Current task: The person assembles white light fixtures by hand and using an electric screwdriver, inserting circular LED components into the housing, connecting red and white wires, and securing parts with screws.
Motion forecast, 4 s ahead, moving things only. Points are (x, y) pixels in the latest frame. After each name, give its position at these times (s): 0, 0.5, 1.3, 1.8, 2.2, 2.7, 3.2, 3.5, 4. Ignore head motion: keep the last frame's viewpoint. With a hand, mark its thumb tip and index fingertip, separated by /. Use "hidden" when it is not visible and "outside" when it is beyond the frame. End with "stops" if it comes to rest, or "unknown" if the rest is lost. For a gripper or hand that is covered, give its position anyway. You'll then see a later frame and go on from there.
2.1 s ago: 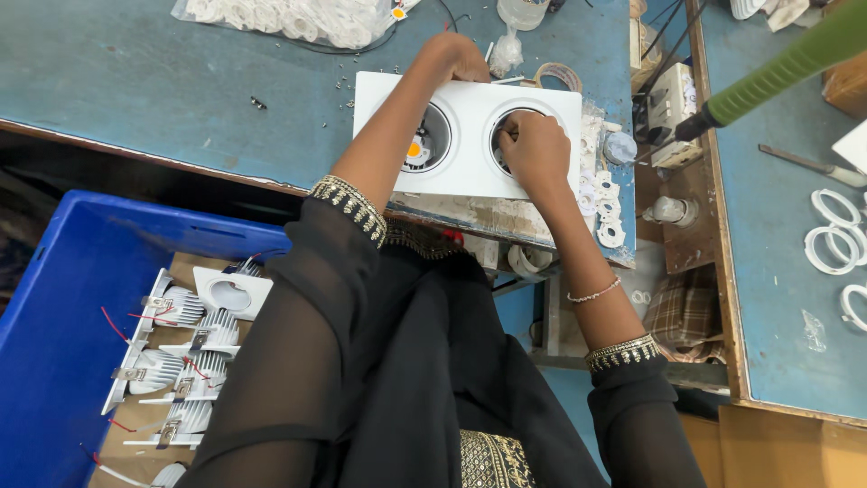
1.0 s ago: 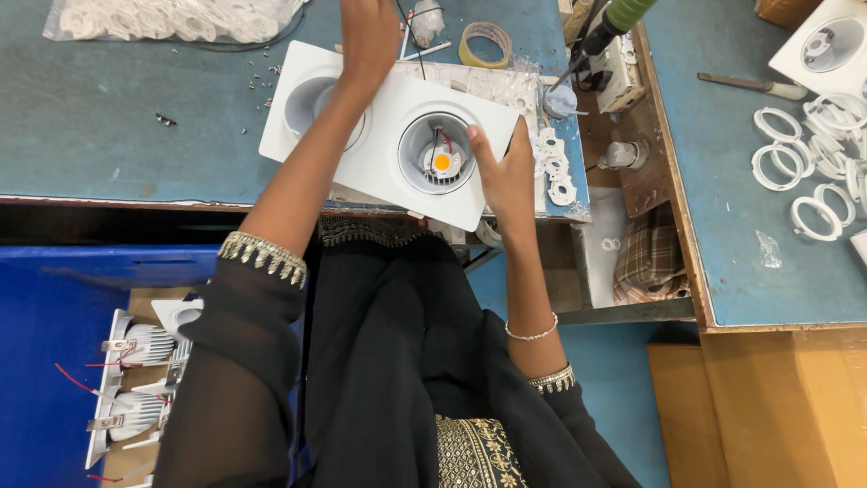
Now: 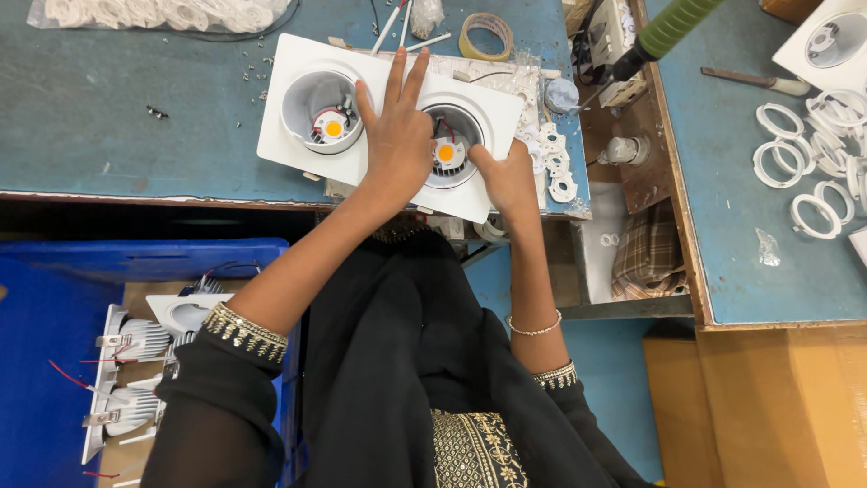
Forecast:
left hand: (423, 142)/(419, 148) (420, 146)/(421, 146) (438, 130)/(440, 132) (439, 136)/(436, 128) (439, 141)/(435, 130) (430, 154)/(428, 146) (428, 153)/(432, 134) (432, 159)/(436, 150) (393, 132)/(394, 110)
right hand: (476, 150)/(475, 145) (476, 150)/(476, 143) (467, 136)/(458, 130) (465, 149)/(450, 139) (467, 149)/(450, 141) (459, 148)/(450, 142) (472, 147)/(448, 140) (475, 154)/(454, 145) (467, 153)/(446, 145)

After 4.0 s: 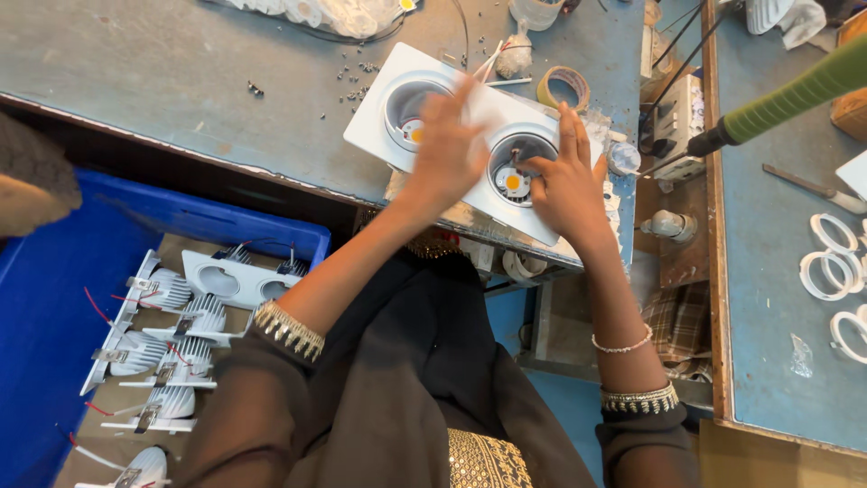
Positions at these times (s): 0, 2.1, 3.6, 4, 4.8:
white twin-socket light fixture: (469, 142) (505, 135) (491, 133) stops
round LED module with wires: (512, 182) (553, 169) (526, 172) (533, 166) (532, 164)
thin white wire sleeve: hidden hidden (697, 40) outside outside
right hand: (539, 182)/(520, 170) (596, 118)/(632, 99) (620, 59)/(615, 54) outside outside

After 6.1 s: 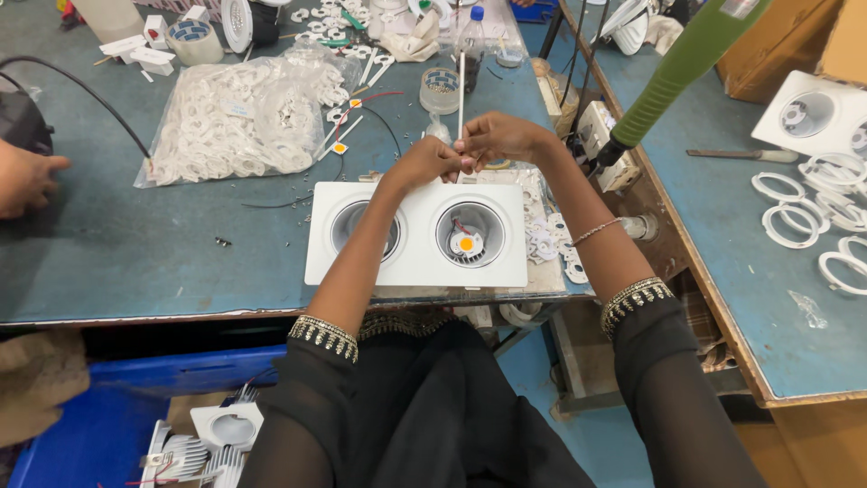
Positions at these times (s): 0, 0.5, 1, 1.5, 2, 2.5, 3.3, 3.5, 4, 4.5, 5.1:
thin white wire sleeve: (462, 98) (454, 145) (457, 149) (451, 142) (435, 152) (432, 164) (443, 167) stops
left hand: (468, 164)/(464, 173) (432, 128)/(430, 132) (434, 132)/(431, 136) (435, 133)/(432, 139) (434, 133)/(431, 138) (436, 133)/(432, 140) (438, 247)/(434, 253) (437, 249)/(433, 254) (437, 253)/(440, 257) (439, 247)/(442, 249) (448, 245)/(445, 242)
right hand: (460, 142)/(466, 149) (461, 192)/(454, 189) (471, 188)/(455, 187) (452, 174)/(444, 180) (459, 178)/(445, 187) (488, 152)/(471, 162) (481, 251)/(496, 225) (481, 250)/(496, 226) (480, 248)/(495, 222) (485, 242)/(499, 213) (491, 235)/(497, 217)

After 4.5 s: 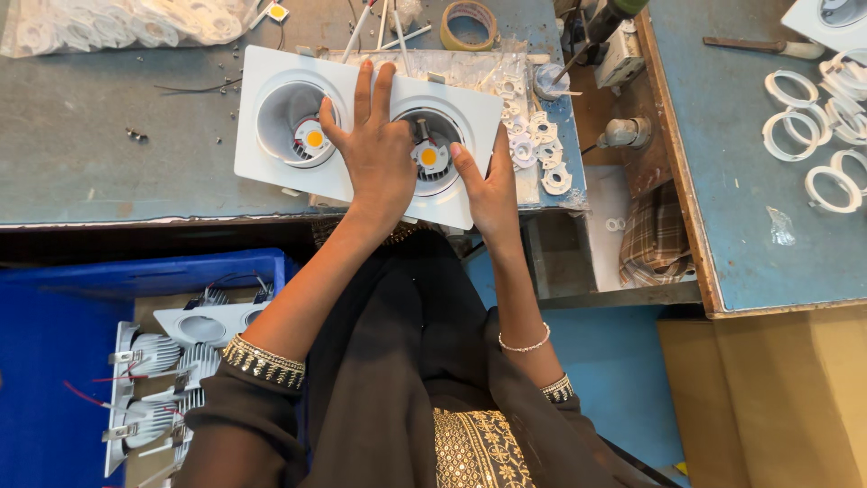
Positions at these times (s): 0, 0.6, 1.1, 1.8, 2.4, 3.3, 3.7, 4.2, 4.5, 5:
white twin-socket light fixture: (368, 136) (373, 126) (371, 127) (374, 127) (383, 125) (375, 123) (378, 124) (382, 116) (374, 116) (368, 113)
small dark screws: (135, 134) (135, 134) (135, 134) (135, 134) (135, 134) (135, 134) (135, 134) (140, 119) (136, 114) (154, 97)
left hand: (402, 147)/(405, 150) (412, 145)/(408, 142) (405, 152)/(403, 131) (410, 134)/(410, 130) (413, 152)/(415, 149) (192, 79)/(193, 69) (159, 47)/(162, 46) (143, 132)/(132, 107) (134, 116)/(128, 107) (153, 101)/(151, 100)
right hand: (454, 146)/(475, 108) (462, 137)/(472, 114) (459, 141)/(472, 116) (458, 149)/(481, 114) (458, 156)/(441, 134) (454, 152)/(436, 138) (459, 151)/(438, 136) (463, 147)/(441, 130) stops

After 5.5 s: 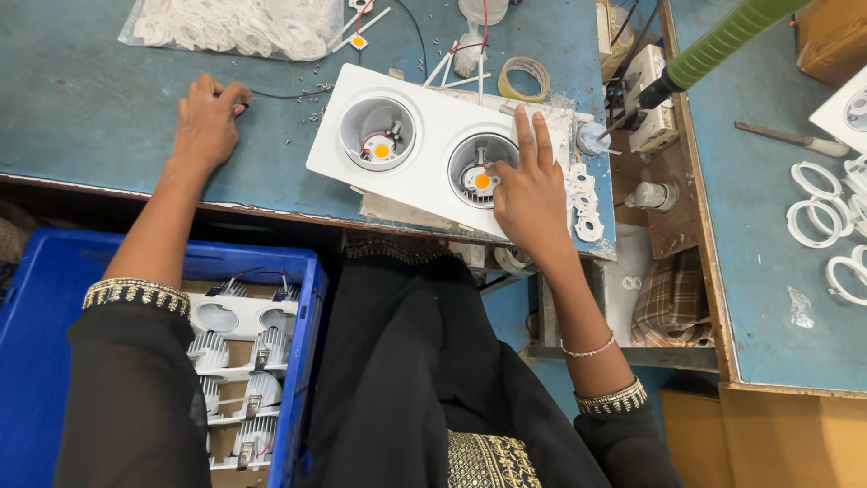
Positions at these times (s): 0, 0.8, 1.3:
small dark screws: (245, 103) (251, 100) (441, 108)
left hand: (236, 106)/(246, 105) (250, 105)/(246, 100) (424, 109)/(425, 103)
right hand: (507, 188)/(493, 173) (506, 184)/(494, 173) (503, 173)/(504, 148)

